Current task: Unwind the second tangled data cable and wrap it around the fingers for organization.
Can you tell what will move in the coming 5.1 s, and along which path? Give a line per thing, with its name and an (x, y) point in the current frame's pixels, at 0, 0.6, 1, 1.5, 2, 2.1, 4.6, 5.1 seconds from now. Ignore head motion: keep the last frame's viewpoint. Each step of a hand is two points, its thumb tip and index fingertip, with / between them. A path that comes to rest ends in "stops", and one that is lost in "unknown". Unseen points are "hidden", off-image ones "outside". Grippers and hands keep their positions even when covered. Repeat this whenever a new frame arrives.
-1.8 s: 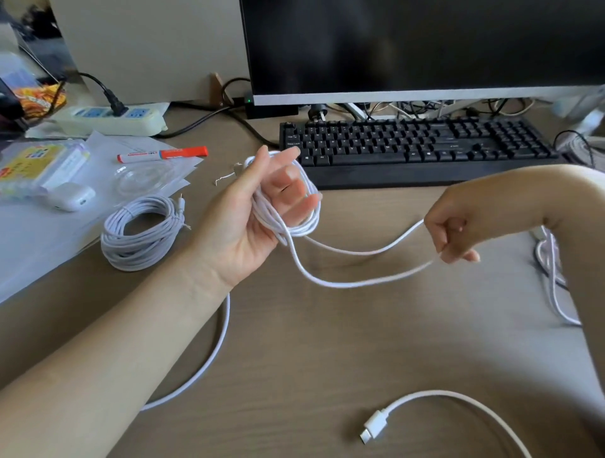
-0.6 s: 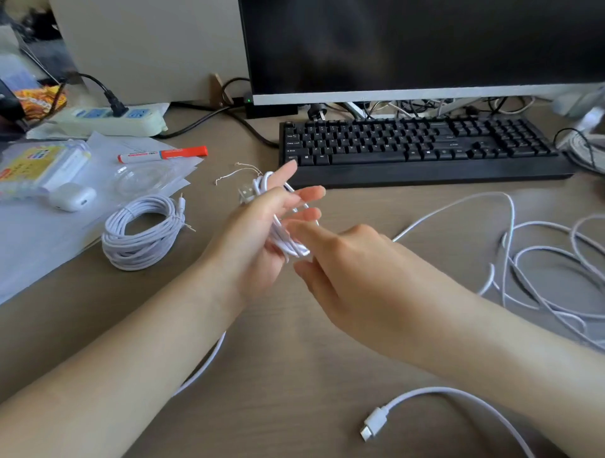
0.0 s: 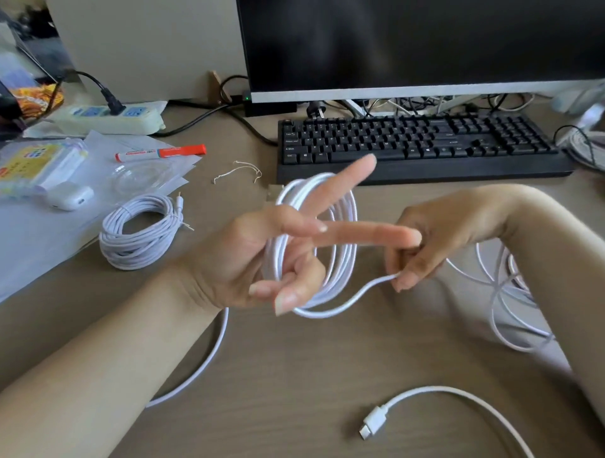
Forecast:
white USB data cable: (307, 241) (314, 263) (304, 243) (288, 223) (278, 190) (278, 191) (311, 248) (294, 216)
left hand: (339, 240)/(393, 168) (358, 291)/(382, 250) (326, 175)/(352, 224) (301, 185)/(300, 135) (274, 150)/(297, 96) (269, 148)/(296, 95) (351, 259)/(349, 243) (333, 172)/(336, 215)
right hand: (397, 297)/(399, 294) (354, 199)/(384, 208) (324, 188)/(320, 216) (325, 241)/(321, 265) (345, 257)/(361, 263) (363, 247)/(377, 256) (344, 225)/(351, 239) (326, 161)/(311, 159)

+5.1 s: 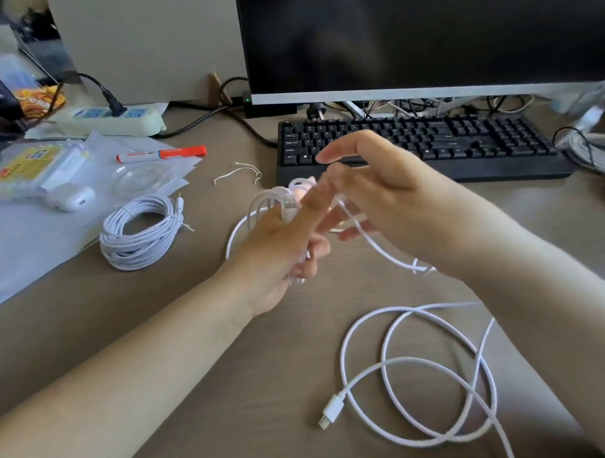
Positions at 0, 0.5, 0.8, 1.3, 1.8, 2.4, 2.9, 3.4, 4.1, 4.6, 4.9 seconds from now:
white USB data cable: (293, 217) (262, 208) (294, 231) (311, 256) (294, 232) (280, 218) (317, 252) (306, 254) (277, 210) (269, 212) (282, 240)
left hand: (332, 173)/(335, 216) (274, 150)/(277, 119) (342, 259)/(357, 228) (323, 300)/(371, 224) (290, 135)/(343, 175) (293, 154)/(299, 112) (353, 301)/(396, 212) (349, 204)/(365, 223) (301, 179)/(284, 121) unknown
right hand: (325, 162)/(310, 160) (315, 273)/(319, 302) (328, 281)/(360, 273) (396, 183)/(418, 203) (317, 178)/(321, 218) (316, 250)/(351, 290) (351, 207)/(358, 233) (343, 182)/(336, 177) (328, 213)/(316, 204) (372, 292)/(397, 301) (389, 264)/(400, 274)

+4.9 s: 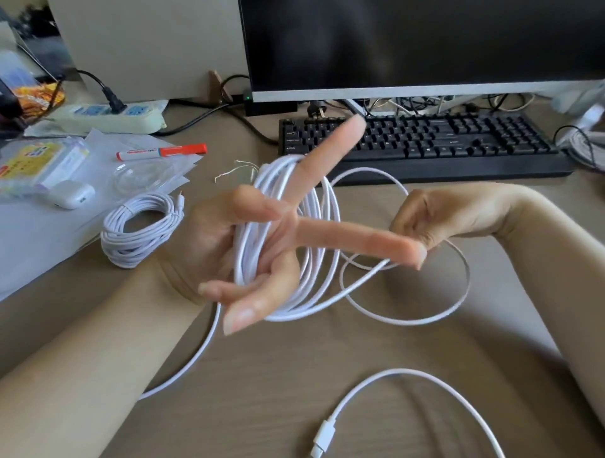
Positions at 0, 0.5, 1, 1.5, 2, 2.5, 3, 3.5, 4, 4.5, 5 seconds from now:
white USB data cable: (284, 238) (308, 266) (304, 239) (299, 243) (310, 247) (307, 292) (320, 283) (311, 238) (295, 257) (315, 300) (294, 265)
right hand: (391, 262)/(401, 273) (339, 160)/(344, 204) (331, 179)/(317, 207) (315, 237)/(312, 248) (342, 271)/(364, 288) (376, 176)/(406, 187) (386, 129)/(386, 162) (330, 266)/(325, 262) (330, 323)/(368, 332) (346, 252)/(366, 240) (340, 209)/(336, 204)

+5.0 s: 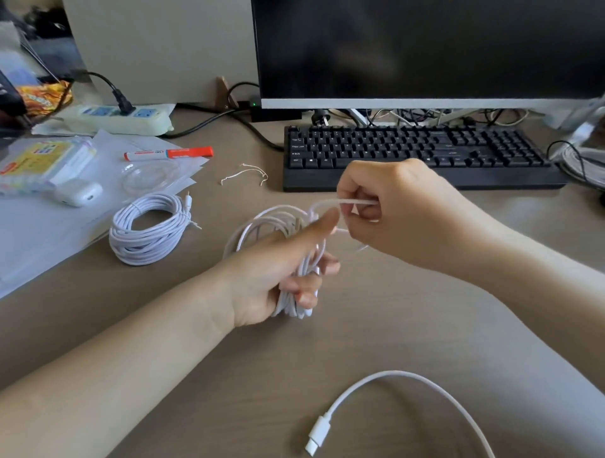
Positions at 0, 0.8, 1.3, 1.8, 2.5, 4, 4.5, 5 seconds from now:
white USB data cable: (302, 264) (290, 243) (310, 263) (319, 300) (307, 258) (315, 280) (330, 260) (327, 253)
left hand: (340, 216)/(345, 239) (324, 217)/(308, 163) unknown
right hand: (348, 212)/(345, 207) (336, 294)/(310, 267) (339, 303)/(337, 302) (369, 257)/(371, 257) (324, 206)/(313, 236) (345, 244)/(355, 240) (356, 177)/(386, 209) (345, 217)/(344, 250)

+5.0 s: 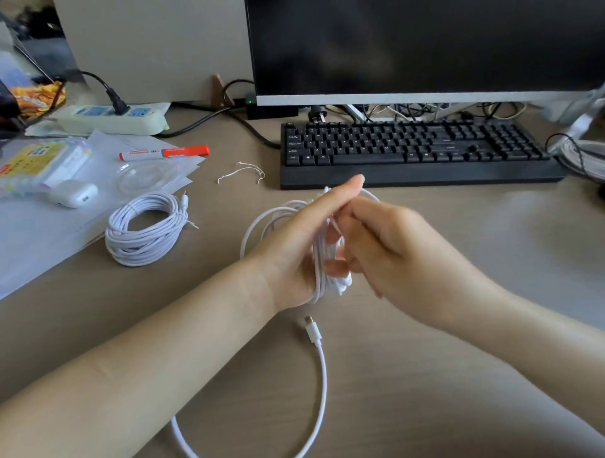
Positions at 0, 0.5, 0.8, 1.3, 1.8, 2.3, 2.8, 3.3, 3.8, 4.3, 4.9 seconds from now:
white USB data cable: (324, 250) (311, 238) (328, 249) (335, 285) (318, 257) (303, 239) (324, 254) (327, 284) (318, 256) (316, 249) (314, 240)
left hand: (368, 186)/(369, 215) (340, 201)/(333, 162) (361, 233)/(391, 175) (380, 335)/(438, 278) (356, 198)/(371, 196) (328, 203)/(342, 186) (365, 249)/(401, 180) (362, 296)/(421, 238) (350, 180)/(370, 192) (364, 195)/(362, 208) (342, 205)/(345, 163)
right hand: (341, 214)/(341, 247) (338, 279)/(334, 296) (348, 311)/(369, 335) (383, 258)/(381, 263) (351, 170)/(345, 199) (333, 255)/(311, 252) (357, 315)/(381, 323) (367, 230)/(381, 230) (351, 183)/(341, 209) (345, 255)/(312, 227) (376, 287)/(378, 283)

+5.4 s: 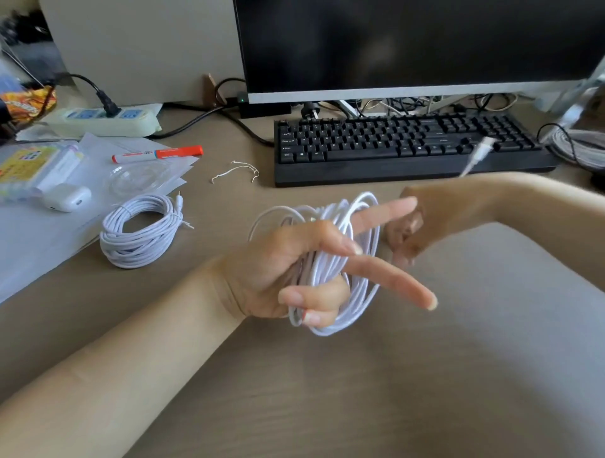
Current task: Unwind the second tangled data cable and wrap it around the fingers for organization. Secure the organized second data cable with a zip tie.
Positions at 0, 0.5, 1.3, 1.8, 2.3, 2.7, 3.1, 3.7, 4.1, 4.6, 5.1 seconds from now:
white USB data cable: (329, 264) (326, 263) (316, 227) (323, 237) (330, 247) (292, 254) (279, 240) (274, 240) (272, 240) (271, 246) (278, 264)
white twist tie: (231, 170) (231, 170) (231, 170) (231, 170) (231, 170) (231, 170) (231, 170) (233, 171) (270, 164) (284, 167) (321, 169)
white twist tie: (246, 163) (246, 163) (246, 163) (246, 163) (246, 163) (246, 163) (246, 163) (265, 173) (282, 181) (283, 188) (299, 202)
left hand: (366, 256)/(428, 213) (362, 194)/(388, 223) (329, 204)/(349, 191) unknown
right hand: (385, 267)/(395, 268) (347, 142)/(358, 174) (347, 244)/(355, 225) unknown

